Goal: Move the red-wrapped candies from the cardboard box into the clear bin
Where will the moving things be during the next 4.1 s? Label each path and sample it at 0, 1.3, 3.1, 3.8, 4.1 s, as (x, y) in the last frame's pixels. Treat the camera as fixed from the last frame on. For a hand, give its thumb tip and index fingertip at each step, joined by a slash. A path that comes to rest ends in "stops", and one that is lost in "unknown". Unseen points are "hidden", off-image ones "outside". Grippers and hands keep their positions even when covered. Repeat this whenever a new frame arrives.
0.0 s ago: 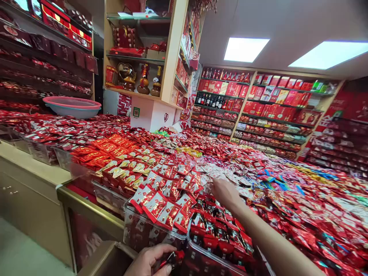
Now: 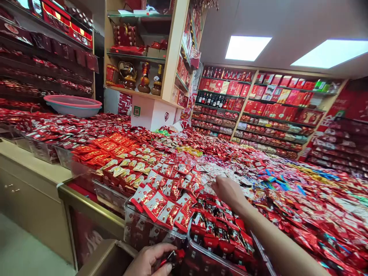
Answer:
red and black wrapped candy: (174, 258) outside hidden hidden hidden
left hand: (172, 265)/(178, 251) outside (173, 257)/(171, 270) unknown
right hand: (217, 182)/(218, 184) outside unknown

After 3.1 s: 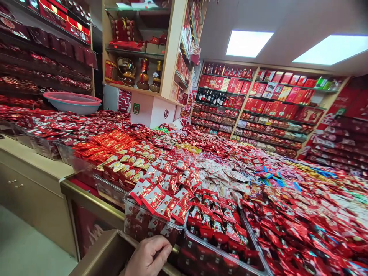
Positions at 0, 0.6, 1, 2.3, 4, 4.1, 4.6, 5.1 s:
red and black wrapped candy: hidden hidden outside (242, 208) hidden hidden hidden hidden
red and black wrapped candy: hidden hidden hidden hidden hidden hidden outside (211, 274)

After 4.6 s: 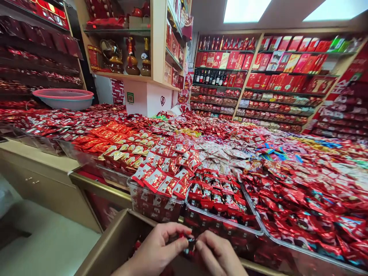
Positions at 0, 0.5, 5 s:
red and black wrapped candy: (190, 243) (208, 237) hidden
left hand: (189, 244)/(192, 234) (201, 231)/(204, 222) (168, 232)/(174, 233)
right hand: (194, 245)/(197, 262) (218, 231)/(215, 237) unknown

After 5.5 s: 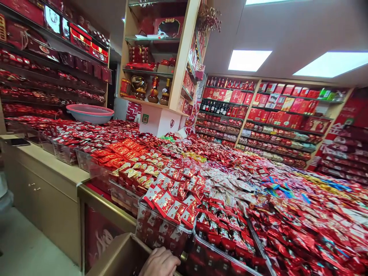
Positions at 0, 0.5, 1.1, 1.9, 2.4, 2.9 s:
red and black wrapped candy: hidden outside (211, 263) (221, 190) (218, 191) (217, 194)
left hand: (173, 262)/(178, 267) (194, 275)/outside (209, 259)/(205, 255) (182, 253)/(183, 256) (179, 255)/(182, 257) (179, 254)/(182, 257)

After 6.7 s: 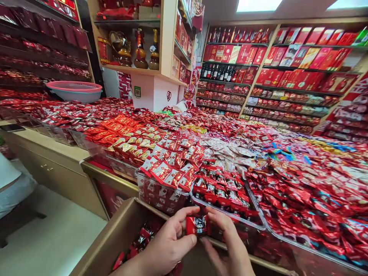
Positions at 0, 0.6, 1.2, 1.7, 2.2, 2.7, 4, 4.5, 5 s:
red and black wrapped candy: (198, 225) (200, 234) (204, 231) (226, 196) (228, 164) (230, 165) hidden hidden hidden
left hand: (201, 237)/(201, 209) (202, 245)/(204, 229) (205, 218)/(204, 231) (177, 208)/(176, 220) (175, 213)/(175, 221) (176, 212)/(175, 221) (176, 213)/(175, 220) (176, 216)/(174, 225) (177, 213)/(190, 219)
right hand: (209, 236)/(208, 217) (207, 243)/(203, 237) (211, 232)/(207, 231) (226, 197)/(225, 194) (230, 167)/(232, 167) (230, 166)/(232, 167) (206, 223)/(201, 225) unknown

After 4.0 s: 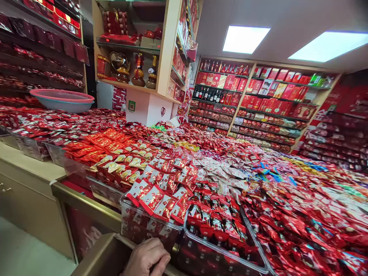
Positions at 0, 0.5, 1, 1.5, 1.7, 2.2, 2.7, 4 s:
red and black wrapped candy: hidden hidden hidden outside outside (237, 196) (226, 190) hidden
left hand: (167, 256)/(166, 267) (167, 260)/(164, 274) (171, 260)/(186, 267) outside outside (173, 256)/(171, 267) (170, 260)/(170, 267) (169, 259)/(169, 269)

